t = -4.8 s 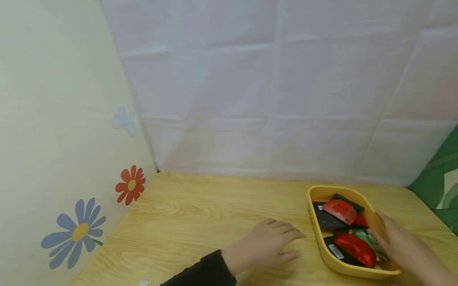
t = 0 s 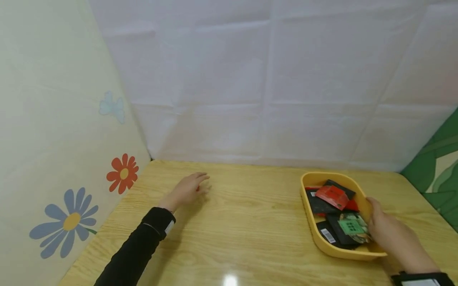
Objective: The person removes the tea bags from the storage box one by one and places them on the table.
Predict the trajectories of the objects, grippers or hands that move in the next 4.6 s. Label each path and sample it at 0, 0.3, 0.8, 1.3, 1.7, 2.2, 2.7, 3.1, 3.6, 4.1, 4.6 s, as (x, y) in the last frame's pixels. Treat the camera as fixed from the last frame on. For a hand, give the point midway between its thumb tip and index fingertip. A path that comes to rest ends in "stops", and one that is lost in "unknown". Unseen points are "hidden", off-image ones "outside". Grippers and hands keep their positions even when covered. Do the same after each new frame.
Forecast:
green and black tea bag: (351, 226) (351, 226) (351, 226) (351, 226) (354, 227) (356, 228) (356, 229) (358, 228) (350, 221) (337, 209) (282, 192)
left hand: (219, 184) (253, 188) (310, 199) (354, 229) (366, 231) (364, 234) (364, 234) (365, 235) (358, 228) (342, 218) (288, 198)

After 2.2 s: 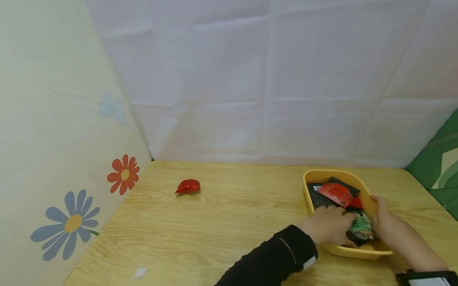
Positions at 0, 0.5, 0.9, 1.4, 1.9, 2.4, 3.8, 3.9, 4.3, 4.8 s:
green and black tea bag: (361, 226) (361, 227) (363, 226) (354, 219) (341, 208) (284, 191) (224, 187) stops
left hand: (369, 233) (368, 232) (370, 233) (362, 226) (346, 217) (290, 197) (231, 187) (231, 187) (232, 186) (247, 187)

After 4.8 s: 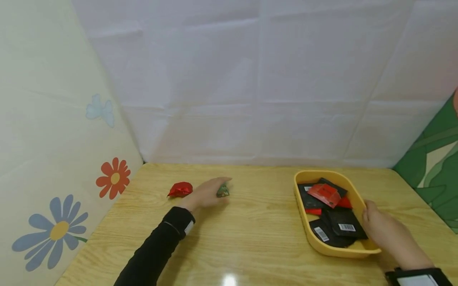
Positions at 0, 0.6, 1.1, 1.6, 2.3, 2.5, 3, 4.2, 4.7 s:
left hand: (240, 189) (269, 190) (312, 198) (343, 212) (364, 237) (362, 236) (359, 232) (353, 225) (351, 222)

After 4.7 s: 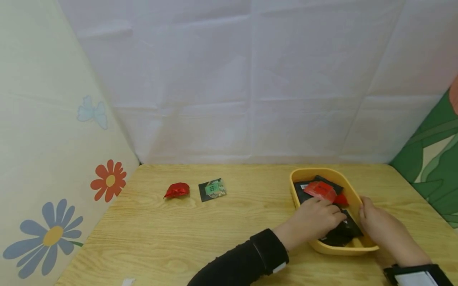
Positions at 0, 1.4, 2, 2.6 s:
black tea bag with barcode: (345, 222) (251, 186) (244, 189) (241, 184)
left hand: (348, 219) (255, 187) (254, 194) (303, 185)

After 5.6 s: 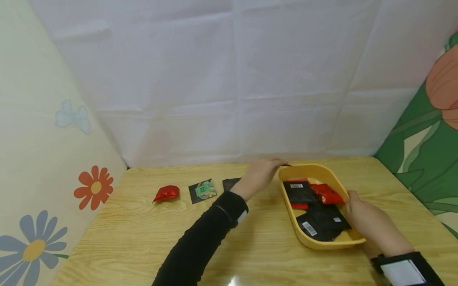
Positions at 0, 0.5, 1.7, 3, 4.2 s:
red and black tea bag: (285, 165) (266, 165) (262, 189) (257, 189) (257, 189)
black tea bag with barcode: (300, 192) (300, 192) (300, 192) (308, 194) (310, 193)
left hand: (294, 164) (274, 166) (273, 195) (318, 195) (316, 192)

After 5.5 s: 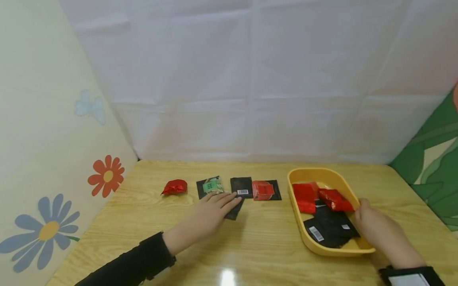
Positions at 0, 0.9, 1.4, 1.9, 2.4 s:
black tea bag with barcode: (234, 208) (172, 212) (166, 219) (160, 214) (160, 214)
left hand: (244, 207) (179, 214) (184, 223) (201, 219) (269, 221)

